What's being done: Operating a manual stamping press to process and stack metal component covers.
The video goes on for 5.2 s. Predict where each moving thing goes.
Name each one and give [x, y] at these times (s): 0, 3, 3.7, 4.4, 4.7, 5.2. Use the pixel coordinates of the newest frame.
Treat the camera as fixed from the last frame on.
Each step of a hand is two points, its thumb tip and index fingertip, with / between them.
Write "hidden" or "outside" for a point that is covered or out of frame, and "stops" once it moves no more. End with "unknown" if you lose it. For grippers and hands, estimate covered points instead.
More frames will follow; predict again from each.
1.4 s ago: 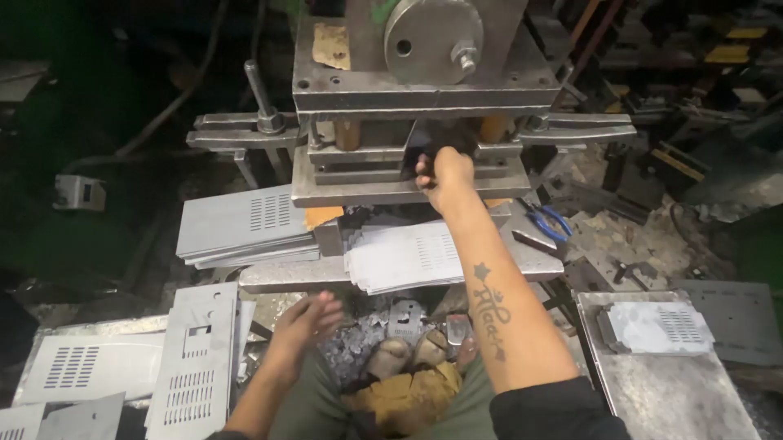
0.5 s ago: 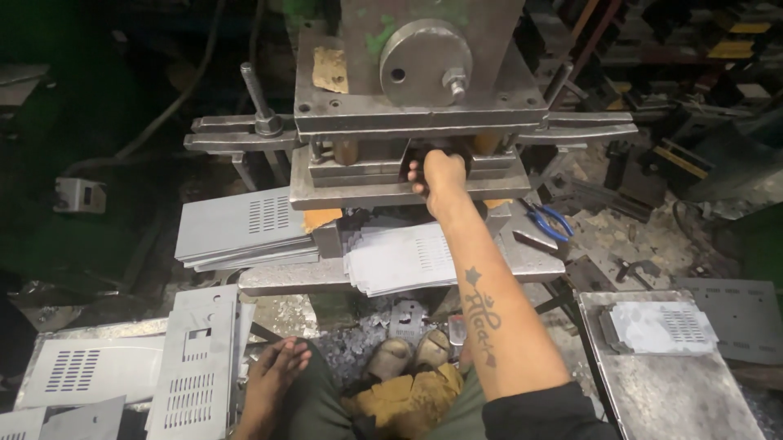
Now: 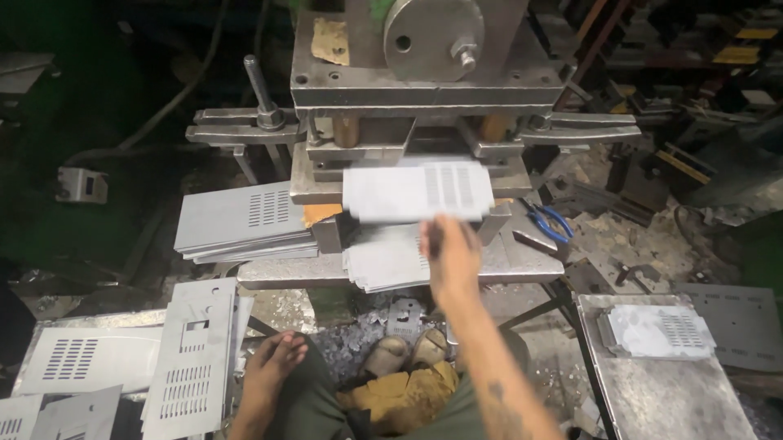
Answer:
gray slotted metal plate: [417, 192] [412, 248] stops
gray slotted metal plate: [241, 215] [241, 215] [252, 232] [445, 142] stops
left hand: [287, 341]/[294, 335] [179, 218]/[145, 255] [190, 281]/[195, 277] [327, 232]/[334, 223] [169, 227]/[164, 222] [204, 219]/[192, 224]
right hand: [437, 217]/[433, 213] [679, 252]/[659, 264] [440, 330]/[428, 325] [440, 155]/[438, 148] [444, 157]/[434, 152] [434, 154]/[426, 154]

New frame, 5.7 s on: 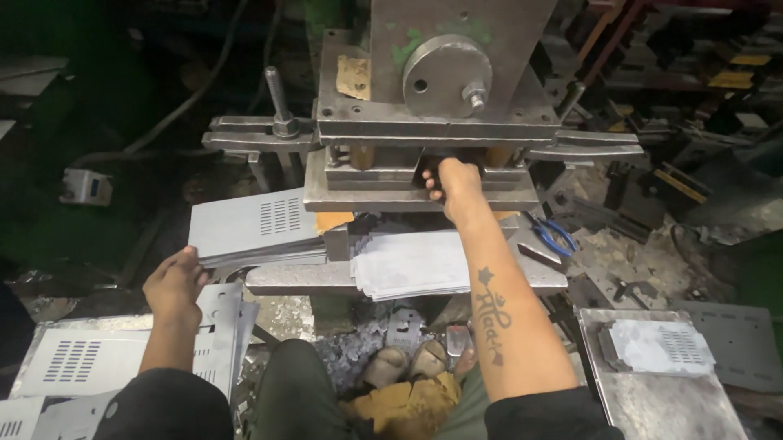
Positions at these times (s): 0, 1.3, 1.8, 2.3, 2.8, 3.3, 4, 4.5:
gray slotted metal plate: [445, 161] [420, 262] [417, 264] [417, 264] [417, 264] [417, 264] hidden hidden
gray slotted metal plate: [251, 224] [236, 240] [430, 178] [449, 160] [449, 160] [449, 160] [429, 252] [417, 261]
gray slotted metal plate: hidden hidden [248, 237] [248, 237] [250, 238] [233, 249] [229, 253] [422, 203]
left hand: [191, 249]/[186, 250] [155, 281]/[170, 280] [366, 204]/[376, 205] [250, 318]/[257, 315] [204, 276]/[209, 283] [176, 298]/[190, 300] [164, 313]/[173, 312] [348, 204]/[354, 209]
right hand: [441, 172]/[431, 168] [429, 295]/[421, 301] [447, 184]/[437, 187] [448, 176]/[436, 166] [439, 168]/[431, 168] [447, 173]/[434, 168] [451, 281]/[447, 279] [439, 249]/[433, 239]

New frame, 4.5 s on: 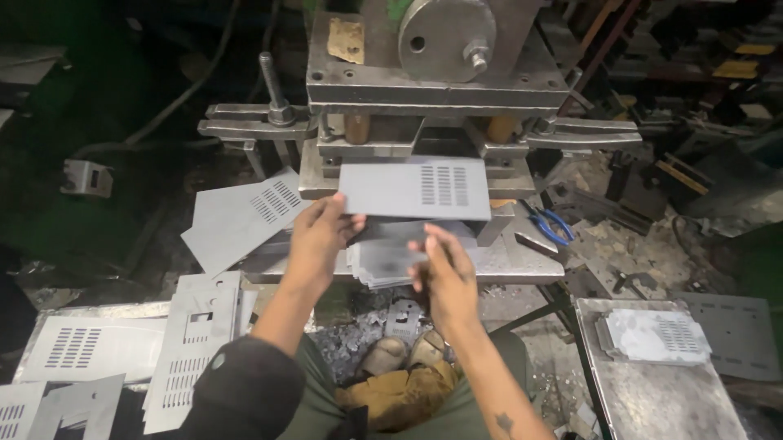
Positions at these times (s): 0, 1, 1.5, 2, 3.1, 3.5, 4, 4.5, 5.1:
gray slotted metal plate: [414, 189] [442, 143] [443, 146] [439, 148] [412, 253] stops
gray slotted metal plate: [247, 222] [247, 222] [245, 223] [240, 222] [378, 207] [431, 165] [448, 148] [444, 147] [440, 147]
gray slotted metal plate: [218, 200] [218, 200] [218, 200] [218, 200] [218, 200] [218, 200] [218, 200] [245, 223] [239, 232]
left hand: [337, 191]/[344, 197] [203, 361]/[221, 357] [183, 250]/[206, 271] [182, 248]/[192, 265] [295, 227]/[302, 225] [356, 197]/[370, 198] [250, 277]/[267, 280] [207, 268]/[212, 266] [207, 286]/[209, 282]
right hand: [431, 237]/[425, 226] [440, 161]/[430, 155] [433, 163]/[425, 159] [436, 163]/[431, 159] [433, 261]/[428, 269] [435, 155]/[425, 160] [446, 164]/[434, 150] stops

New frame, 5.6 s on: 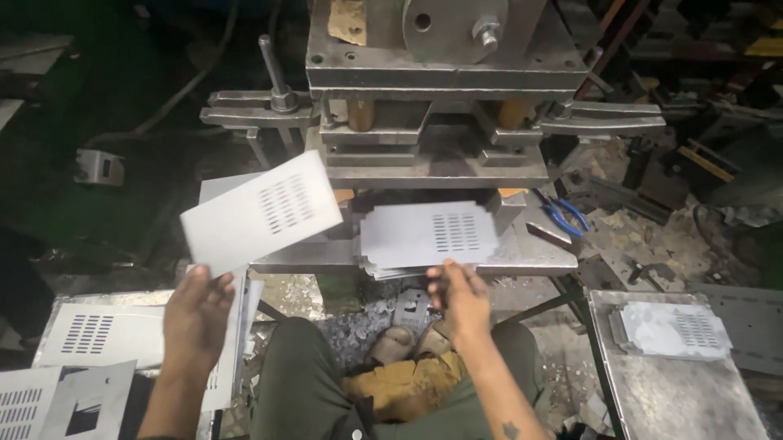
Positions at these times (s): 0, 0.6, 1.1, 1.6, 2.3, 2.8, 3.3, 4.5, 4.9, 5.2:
gray slotted metal plate: [262, 214] [420, 171] [428, 153] [451, 127] [454, 130] [447, 127] [422, 234] [416, 238] stops
gray slotted metal plate: [221, 188] [221, 188] [221, 188] [221, 188] [256, 201] [247, 212] [241, 213] [456, 134] stops
left hand: [201, 272]/[206, 270] [338, 170]/[343, 175] [369, 155]/[373, 163] [274, 235]/[285, 228] [214, 231]/[196, 246] [213, 266]/[209, 262] [174, 270]/[184, 265] [299, 267]/[305, 263] [285, 277]/[297, 273] [191, 235]/[201, 245]
right hand: [450, 266]/[445, 262] [450, 185]/[441, 175] [445, 158]/[436, 160] [452, 144]/[441, 134] [447, 142]/[439, 138] [446, 139]/[438, 131] [440, 274]/[432, 281] [450, 142]/[441, 134] [455, 146]/[447, 134] [448, 148]/[444, 139]

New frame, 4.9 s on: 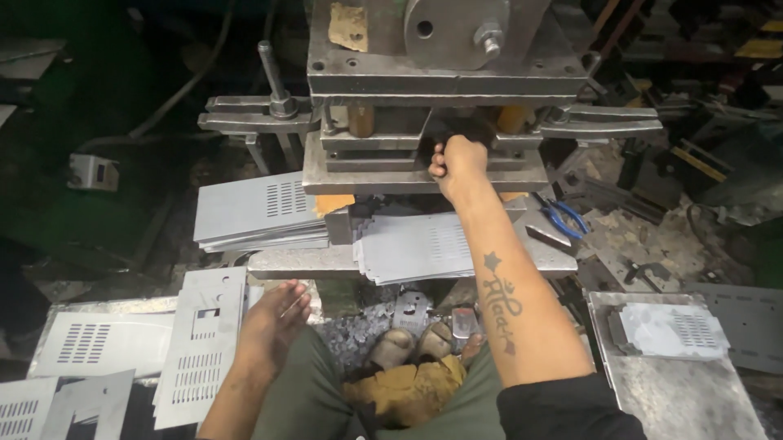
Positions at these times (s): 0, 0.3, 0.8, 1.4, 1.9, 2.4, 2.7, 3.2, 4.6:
gray slotted metal plate: [453, 139] [451, 139] [446, 142] [421, 166] [416, 255] stops
gray slotted metal plate: [257, 207] [257, 207] [251, 215] [241, 224] [198, 243] [423, 179] [446, 150] [449, 148] [452, 139]
left hand: [281, 289]/[294, 284] [185, 246]/[195, 256] [206, 245]/[192, 257] [178, 264]/[203, 263] [128, 296]/[137, 292] [348, 196]/[360, 198] [352, 238]/[364, 229] [305, 293]/[321, 287] [204, 272]/[203, 273]
right hand: [452, 154]/[443, 142] [445, 156]/[441, 147] [446, 156]/[442, 145] [448, 169]/[449, 176] [443, 290]/[437, 306] [440, 199]/[426, 205] [444, 147]/[443, 151] stops

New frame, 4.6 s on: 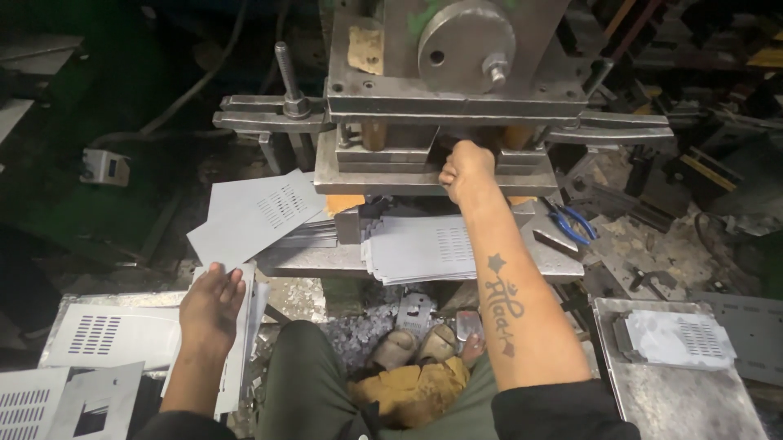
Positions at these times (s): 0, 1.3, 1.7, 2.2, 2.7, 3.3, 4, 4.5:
gray slotted metal plate: [462, 144] [424, 248] [424, 248] [424, 248] [424, 248] [424, 248] hidden hidden
gray slotted metal plate: [257, 221] [454, 171] [466, 141] [468, 141] [464, 144] [459, 144] [436, 250] [436, 250]
gray slotted metal plate: [230, 193] [230, 193] [230, 193] [230, 193] [230, 193] [257, 219] [363, 215] [466, 150]
left hand: [215, 266]/[214, 267] [373, 173]/[388, 178] [318, 260]/[330, 252] [256, 299]/[267, 296] [195, 221]/[196, 245] [214, 260]/[225, 265] [277, 244]/[278, 242] [368, 198]/[379, 196]
right hand: [459, 155]/[456, 151] [456, 178]/[445, 180] [450, 143]/[455, 143] [460, 158]/[457, 154] [455, 159]/[456, 154] [456, 149]/[453, 150] [425, 285]/[414, 283] [456, 150]/[449, 157]

